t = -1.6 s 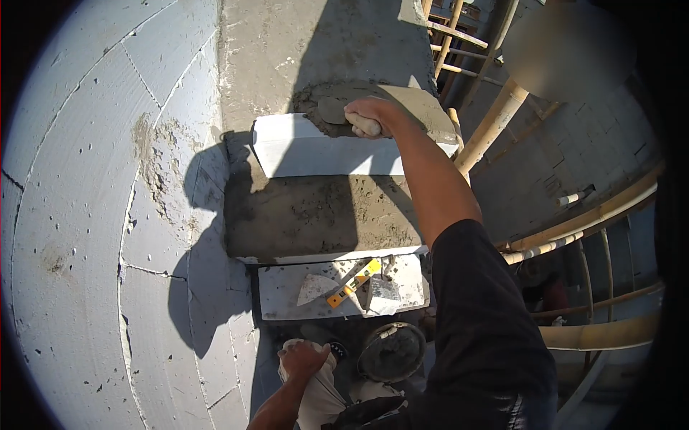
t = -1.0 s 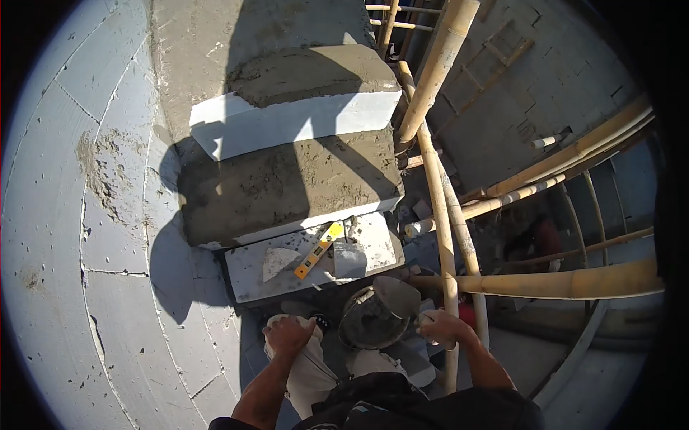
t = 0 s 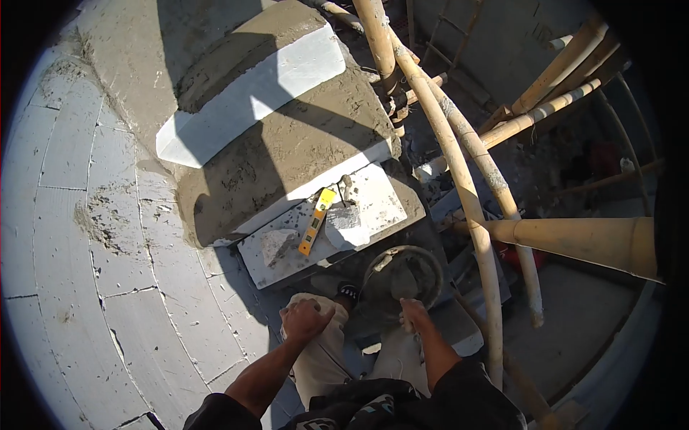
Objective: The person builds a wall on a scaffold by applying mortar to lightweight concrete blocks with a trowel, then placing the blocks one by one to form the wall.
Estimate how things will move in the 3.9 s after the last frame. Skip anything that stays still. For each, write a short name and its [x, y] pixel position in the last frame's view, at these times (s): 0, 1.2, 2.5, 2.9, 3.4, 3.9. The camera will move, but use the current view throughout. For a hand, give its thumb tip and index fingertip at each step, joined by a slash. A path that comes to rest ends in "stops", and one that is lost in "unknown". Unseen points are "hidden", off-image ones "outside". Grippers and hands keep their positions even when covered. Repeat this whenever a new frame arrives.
wooden-handled trowel: [405, 289] [406, 295] [403, 287] [409, 285] [413, 304] [410, 286]
right hand: [402, 298]/[402, 306] [401, 317]/[407, 303] [401, 310]/[403, 305] [400, 312]/[401, 307] [407, 319]/[413, 316] [406, 298]/[408, 297]

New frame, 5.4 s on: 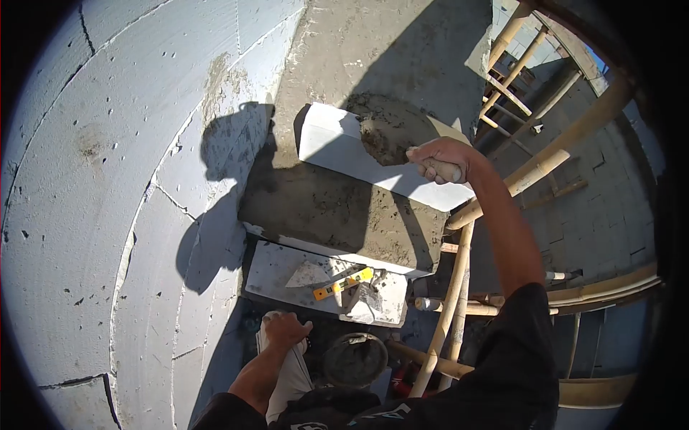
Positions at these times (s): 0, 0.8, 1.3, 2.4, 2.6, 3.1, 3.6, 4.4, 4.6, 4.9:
wooden-handled trowel: [399, 153] [370, 104] [411, 116] [378, 370] [376, 373] [358, 365] [357, 373] [340, 385] stops
smooth angular concrete block offcut: [364, 302] [364, 302] [364, 302] [364, 302] [364, 302] [364, 302] [364, 302] [364, 304] [376, 321] [367, 344]
left hand: [310, 325]/[292, 322] [315, 308]/[295, 305] [312, 320]/[292, 317] [316, 338]/[296, 332] [320, 347]/[300, 341] [324, 356]/[307, 349] [325, 359]/[309, 352] [330, 357]/[313, 351] [335, 355]/[317, 348] [341, 351]/[324, 340]
right hand: [410, 154]/[415, 160] [376, 104]/[380, 115] [417, 114]/[423, 126] [381, 392]/[384, 391] [373, 392]/[375, 391] [348, 375]/[353, 373] [352, 379]/[350, 382] [385, 304]/[374, 309] [399, 321]/[373, 313] [382, 335]/[363, 330]

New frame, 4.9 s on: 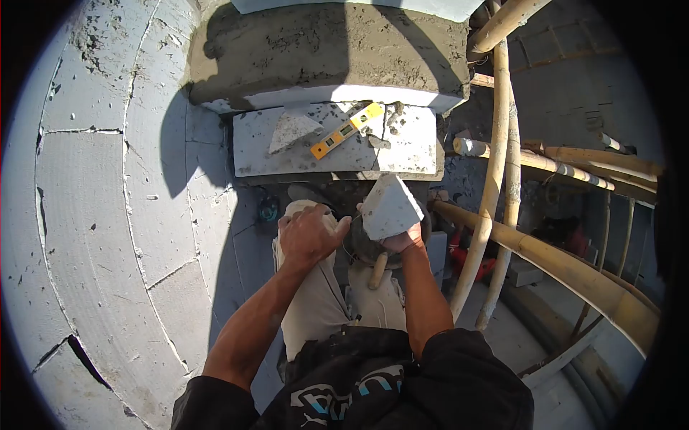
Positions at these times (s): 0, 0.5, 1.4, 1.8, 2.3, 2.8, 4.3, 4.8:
smooth angular concrete block offcut: [390, 207] [336, 201] [202, 10] [204, 4] [205, 5] outside outside outside
left hand: [346, 222]/[323, 211] [338, 226]/[292, 180] [216, 9]/[175, 29] [212, 5]/[190, 10] [208, 7]/[192, 10] [196, 4]/outside outside outside/[196, 1]
right hand: [408, 191]/[379, 187] [342, 154]/[323, 179] [381, 222]/[379, 228] [374, 234]/[374, 239] [379, 233]/[381, 236] [377, 236]/[380, 239] [378, 241]/[381, 244] [379, 243]/[383, 247]

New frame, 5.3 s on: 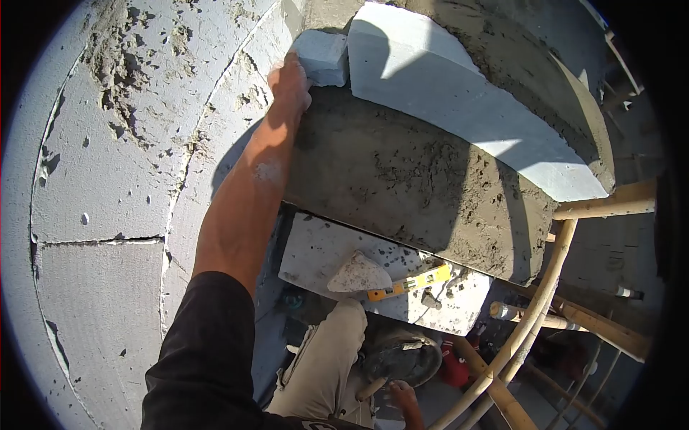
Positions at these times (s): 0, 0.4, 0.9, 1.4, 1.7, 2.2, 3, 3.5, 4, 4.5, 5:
smooth angular concrete block offcut: [321, 57] [321, 57] [326, 58] [326, 59] [326, 60] hidden hidden [323, 69] [323, 69] [308, 65] [287, 67]
rough triangular mortar-stained block offcut: [360, 274] [360, 274] [360, 274] [360, 274] [360, 274] [360, 274] [345, 277] [305, 275] [287, 254] [275, 238] [272, 242]
left hand: [294, 47]/[292, 58] [312, 48]/[303, 63] [318, 50]/[306, 64] [318, 47]/[305, 62] [314, 50]/[304, 63] [313, 54]/[312, 61] [258, 270]/[265, 252] [300, 328]/[294, 277] [231, 274]/[276, 233] [219, 254]/[257, 225] [219, 253]/[258, 219]
right hand: [390, 384]/[391, 383] [389, 382]/[389, 382] [389, 383]/[389, 382] [390, 382]/[390, 382] [388, 380]/[388, 379] [388, 379]/[388, 378] [357, 301]/[364, 256] [311, 334]/[340, 305] [316, 123]/[325, 89] [330, 73]/[293, 43] [317, 83]/[278, 50]

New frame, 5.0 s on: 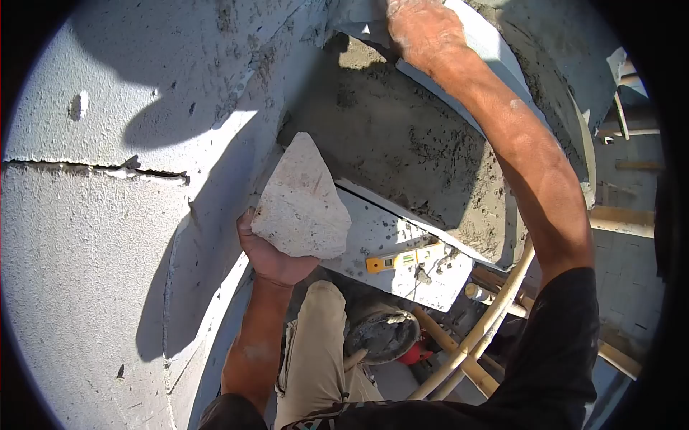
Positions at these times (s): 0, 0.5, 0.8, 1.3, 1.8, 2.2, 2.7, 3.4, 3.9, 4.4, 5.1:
smooth angular concrete block offcut: [363, 18] [345, 261] [333, 248] [347, 243] stops
rough triangular mortar-stained block offcut: [301, 201] [272, 213] [282, 206] [337, 130] [366, 40] [377, 19] [376, 19] [387, 27] [380, 27] [374, 24] [372, 24]
left hand: [245, 209]/[296, 172] [261, 228]/[314, 207] [272, 215]/[318, 200] [298, 111]/[346, 111] [393, 47]/[353, 29] [389, 28]/[344, 6] [383, 23]/[355, 4] [390, 8]/[407, 5] [386, 6]/[413, 5] [378, 7]/[397, 0] [372, 5]/[399, 0]
right hand: [397, 46]/outside [369, 281]/[362, 256] [356, 264]/[360, 232] [361, 212]/[384, 169] [367, 67]/[407, 56] [369, 40]/[397, 38] [378, 31]/[384, 37] [372, 9]/[367, 5] [358, 74]/[347, 73] [412, 206]/[397, 194] [392, 299]/[385, 289]

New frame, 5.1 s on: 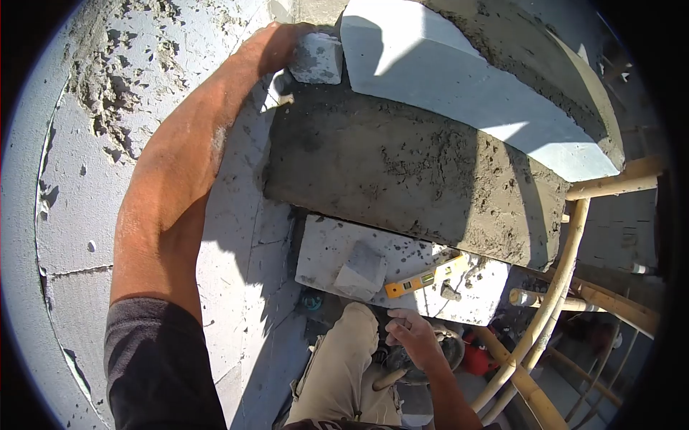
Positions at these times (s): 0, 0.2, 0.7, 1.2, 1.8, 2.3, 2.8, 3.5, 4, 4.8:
wooden-handled trowel: [396, 375] [396, 375] [396, 375] [396, 375] [411, 368] [415, 366] [420, 362] [413, 362] [416, 359] [440, 386]
rough triangular mortar-stained block offcut: [317, 58] [317, 60] [318, 60] [319, 62] [294, 52] [295, 53] [300, 60] [300, 62] [304, 65] [316, 62]
left hand: [293, 47]/[315, 28] [292, 49]/[310, 31] [290, 52]/[309, 34] [297, 55]/[309, 29] [281, 43]/[290, 25] [293, 39]/[302, 20] [299, 47]/[307, 27] [301, 51]/[309, 32] [304, 51]/[312, 31] [289, 49]/[299, 36]
right hand: [392, 326]/[390, 315] [392, 331]/[392, 320] [393, 339]/[395, 328] [419, 363]/[418, 358] [398, 372]/[391, 376] [395, 365]/[400, 368] [414, 371]/[405, 373] [403, 369]/[401, 373] [404, 367]/[402, 369] [438, 415]/[441, 409]

